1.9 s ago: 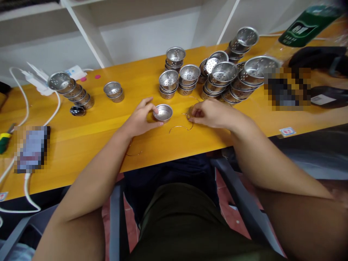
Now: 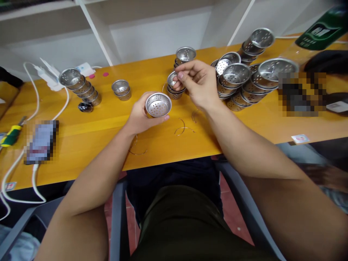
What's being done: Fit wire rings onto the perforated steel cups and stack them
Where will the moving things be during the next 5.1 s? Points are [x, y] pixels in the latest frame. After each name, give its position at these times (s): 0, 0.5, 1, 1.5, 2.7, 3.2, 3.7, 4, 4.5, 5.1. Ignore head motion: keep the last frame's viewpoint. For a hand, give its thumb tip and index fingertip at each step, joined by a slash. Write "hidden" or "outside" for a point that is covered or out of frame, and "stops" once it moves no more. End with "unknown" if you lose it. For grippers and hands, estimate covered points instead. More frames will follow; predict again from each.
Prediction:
perforated steel cup: [158, 106] [159, 106] [160, 106] [149, 100] [157, 101] [154, 102] [154, 103] [154, 103] [153, 101] [152, 100]
thin wire ring: [170, 86] [173, 84] [166, 94] [161, 92] [163, 92] [161, 101] [161, 105] [161, 105] [159, 103] [155, 98]
left hand: [169, 121]/[161, 96] [169, 122]/[161, 97] [170, 122]/[162, 95] [167, 112]/[147, 84] [168, 124]/[156, 91] [166, 118]/[156, 94] [164, 120]/[156, 94] [165, 117]/[155, 94] [163, 118]/[154, 93] [163, 115]/[149, 90]
right hand: [165, 72]/[170, 72] [167, 79]/[168, 78] [157, 96]/[163, 98] [159, 89]/[161, 90] [161, 94]/[158, 90] [159, 104]/[160, 103] [163, 113]/[164, 105] [159, 112]/[163, 106] [159, 110]/[159, 102] [166, 106]/[156, 101]

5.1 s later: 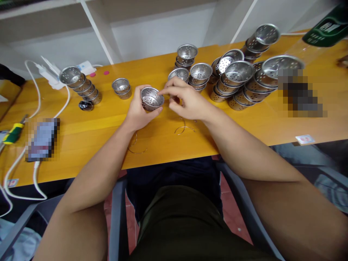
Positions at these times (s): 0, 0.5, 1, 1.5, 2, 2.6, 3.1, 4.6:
perforated steel cup: [152, 99] [154, 99] [155, 99] [155, 99] [156, 99] [158, 101] [162, 106] [150, 99]
thin wire ring: [155, 97] [155, 98] [156, 98] [156, 99] [156, 100] [159, 101] [159, 104] hidden
left hand: [163, 114]/[149, 89] [163, 116]/[151, 89] [165, 116]/[150, 88] [164, 113]/[148, 88] [165, 114]/[150, 90] [166, 116]/[154, 95] [169, 121]/[160, 100] [156, 110]/[143, 93]
right hand: [167, 105]/[156, 100] [166, 106]/[156, 104] [164, 102]/[156, 103] [165, 102]/[158, 102] [167, 103]/[158, 106] [168, 107]/[165, 106] [160, 102]/[154, 100] [163, 111]/[159, 113]

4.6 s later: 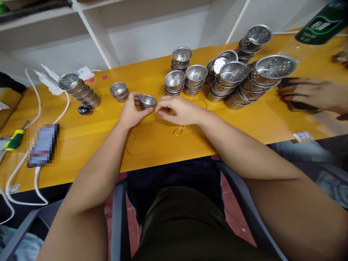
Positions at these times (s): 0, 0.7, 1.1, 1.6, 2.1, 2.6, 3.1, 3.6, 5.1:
perforated steel cup: [147, 102] [156, 83] stops
perforated steel cup: [119, 89] [119, 89] [121, 92] [123, 91] [122, 90] [136, 96] [149, 97] [152, 105] [159, 106]
thin wire ring: [179, 130] [179, 130] [179, 130] [175, 129] [163, 111] [164, 96] [163, 92] [162, 96] [162, 97]
left hand: [155, 112]/[141, 95] [131, 93]/[117, 81] [126, 101]/[110, 86] [130, 98]/[115, 88] [130, 95]/[117, 89] [151, 102]/[134, 87] [165, 109]/[149, 88] [169, 119]/[152, 94] [171, 126]/[157, 96]
right hand: [160, 113]/[157, 115] [156, 117]/[150, 111] [171, 126]/[167, 122] [176, 129]/[174, 131] [161, 113]/[161, 113] [156, 95]/[162, 96] [157, 93]/[159, 93] [154, 97]/[159, 96] [159, 99]/[158, 98]

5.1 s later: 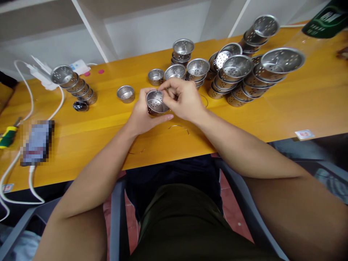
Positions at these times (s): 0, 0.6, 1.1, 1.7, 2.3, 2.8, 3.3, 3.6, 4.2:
perforated steel cup: hidden hidden [148, 105] [147, 104] [147, 103] [148, 103] [150, 102] [154, 85] [154, 85]
perforated steel cup: [126, 94] [126, 94] [126, 94] [126, 94] [126, 94] [126, 94] [126, 94] [126, 94] [122, 87]
thin wire ring: [162, 93] [159, 104] [158, 104] [156, 104] [154, 100] [153, 101] hidden hidden hidden
left hand: [170, 123]/[156, 91] [163, 112]/[156, 96] [165, 117]/[153, 94] [165, 116]/[152, 93] [165, 113]/[149, 89] [165, 114]/[150, 91] [160, 112]/[146, 93] [146, 100]/[136, 88] [134, 95]/[116, 84]
right hand: [158, 95]/[157, 94] [160, 112]/[161, 105] [155, 114]/[160, 106] [154, 111]/[157, 102] [161, 110]/[153, 107] [162, 112]/[149, 110] [160, 108]/[156, 108] [155, 113]/[150, 110] [175, 126]/[175, 123]

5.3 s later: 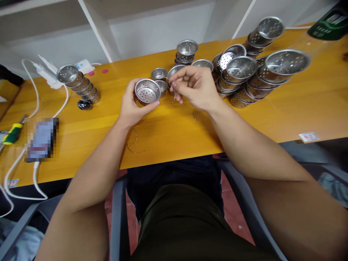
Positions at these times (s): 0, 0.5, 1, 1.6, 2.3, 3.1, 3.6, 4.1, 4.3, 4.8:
perforated steel cup: [147, 92] [152, 96] [151, 98] [152, 98] [157, 100] [155, 102] [154, 101] [154, 99] stops
thin wire ring: [173, 90] [166, 90] [163, 89] [162, 90] [163, 91] [161, 99] [161, 101] [159, 102] [159, 93] [154, 97]
left hand: [161, 103]/[144, 82] [164, 110]/[151, 83] [168, 114]/[151, 84] [168, 112]/[151, 89] [166, 118]/[159, 90] [169, 113]/[160, 95] [167, 117]/[158, 92] [167, 115]/[156, 89] [165, 112]/[152, 85] [166, 110]/[153, 85]
right hand: [165, 85]/[168, 82] [158, 87]/[165, 89] [158, 90]/[159, 89] [158, 96]/[158, 95] [162, 93]/[159, 92] [159, 101]/[161, 102] [160, 110]/[164, 105] [159, 109]/[161, 99] [160, 98]/[160, 92] [159, 109]/[151, 104]

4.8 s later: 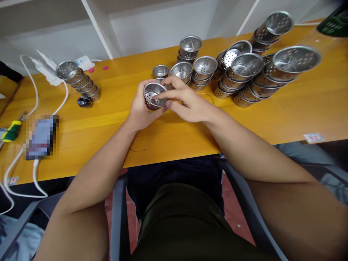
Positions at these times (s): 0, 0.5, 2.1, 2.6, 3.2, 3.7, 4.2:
perforated steel cup: [155, 95] [137, 91] [159, 79] stops
stack of perforated steel cups: [89, 88] [89, 88] [89, 88] [89, 88] [100, 90] [117, 95] [125, 97]
perforated steel cup: [67, 70] [67, 70] [67, 70] [67, 70] [80, 70] [90, 68] [100, 70]
perforated steel cup: [76, 79] [76, 79] [76, 79] [76, 79] [87, 80] [98, 82] [107, 85]
left hand: [168, 108]/[155, 83] [156, 98]/[144, 83] [150, 91]/[145, 79] unknown
right hand: [161, 108]/[153, 102] [168, 86]/[163, 83] [160, 113]/[160, 115] [162, 122]/[160, 122] stops

